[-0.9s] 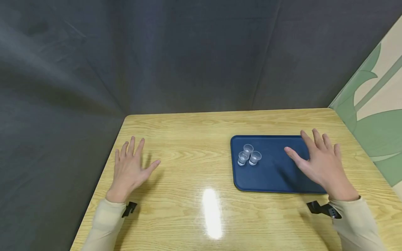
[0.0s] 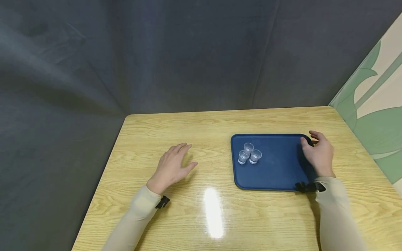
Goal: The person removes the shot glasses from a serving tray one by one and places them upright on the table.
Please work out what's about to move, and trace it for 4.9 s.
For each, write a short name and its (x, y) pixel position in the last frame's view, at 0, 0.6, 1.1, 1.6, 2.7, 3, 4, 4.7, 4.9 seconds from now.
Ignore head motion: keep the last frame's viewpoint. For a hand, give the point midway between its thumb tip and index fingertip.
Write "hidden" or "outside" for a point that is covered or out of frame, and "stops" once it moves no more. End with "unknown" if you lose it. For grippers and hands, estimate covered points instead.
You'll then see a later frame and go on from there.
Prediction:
clear shot glass: (243, 157) (243, 157) (243, 157) (244, 158) (244, 158) (237, 156) (189, 149) (149, 148) (144, 146)
left hand: (198, 154) (232, 158) (251, 160) (253, 157) (253, 159) (245, 156) (197, 146) (154, 142) (149, 141)
right hand: (311, 134) (318, 142) stops

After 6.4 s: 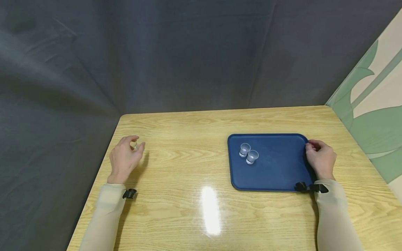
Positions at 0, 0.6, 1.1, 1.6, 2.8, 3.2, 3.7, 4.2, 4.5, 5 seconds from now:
left hand: (146, 140) (173, 147) (190, 148) (207, 148) (238, 143) (244, 144) (249, 146) (254, 147) stops

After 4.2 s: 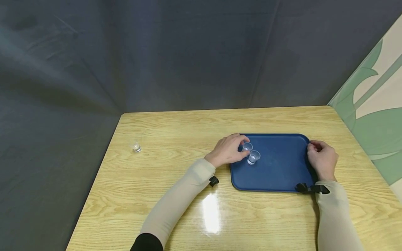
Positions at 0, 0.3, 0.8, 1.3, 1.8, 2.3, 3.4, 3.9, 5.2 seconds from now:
clear shot glass: (247, 149) (247, 148) (245, 148) (234, 141) (221, 141) (206, 142) (180, 142) (164, 146) (141, 147)
left hand: (254, 148) (255, 148) (254, 148) (243, 140) (230, 140) (214, 140) (187, 138) (170, 142) (147, 142)

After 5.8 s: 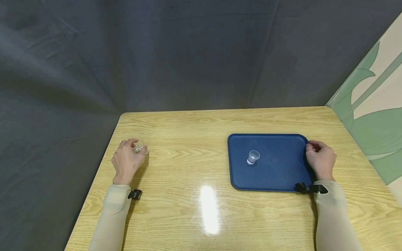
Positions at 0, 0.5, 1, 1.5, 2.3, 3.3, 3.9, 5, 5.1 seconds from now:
clear shot glass: (253, 158) (253, 158) (253, 158) (253, 158) (253, 158) (253, 157) (251, 157) (223, 152) (219, 152)
left hand: (146, 143) (151, 140) (177, 140) (211, 147) (249, 159) (260, 156) (259, 156) (230, 150) (226, 150)

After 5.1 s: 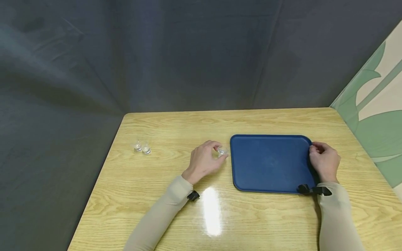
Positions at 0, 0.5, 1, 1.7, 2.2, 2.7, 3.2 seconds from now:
clear shot glass: (222, 153) (202, 151) (179, 152) (147, 154) (136, 152) stops
left hand: (229, 151) (209, 150) (184, 149) (151, 151) (140, 149) (141, 149) (141, 153)

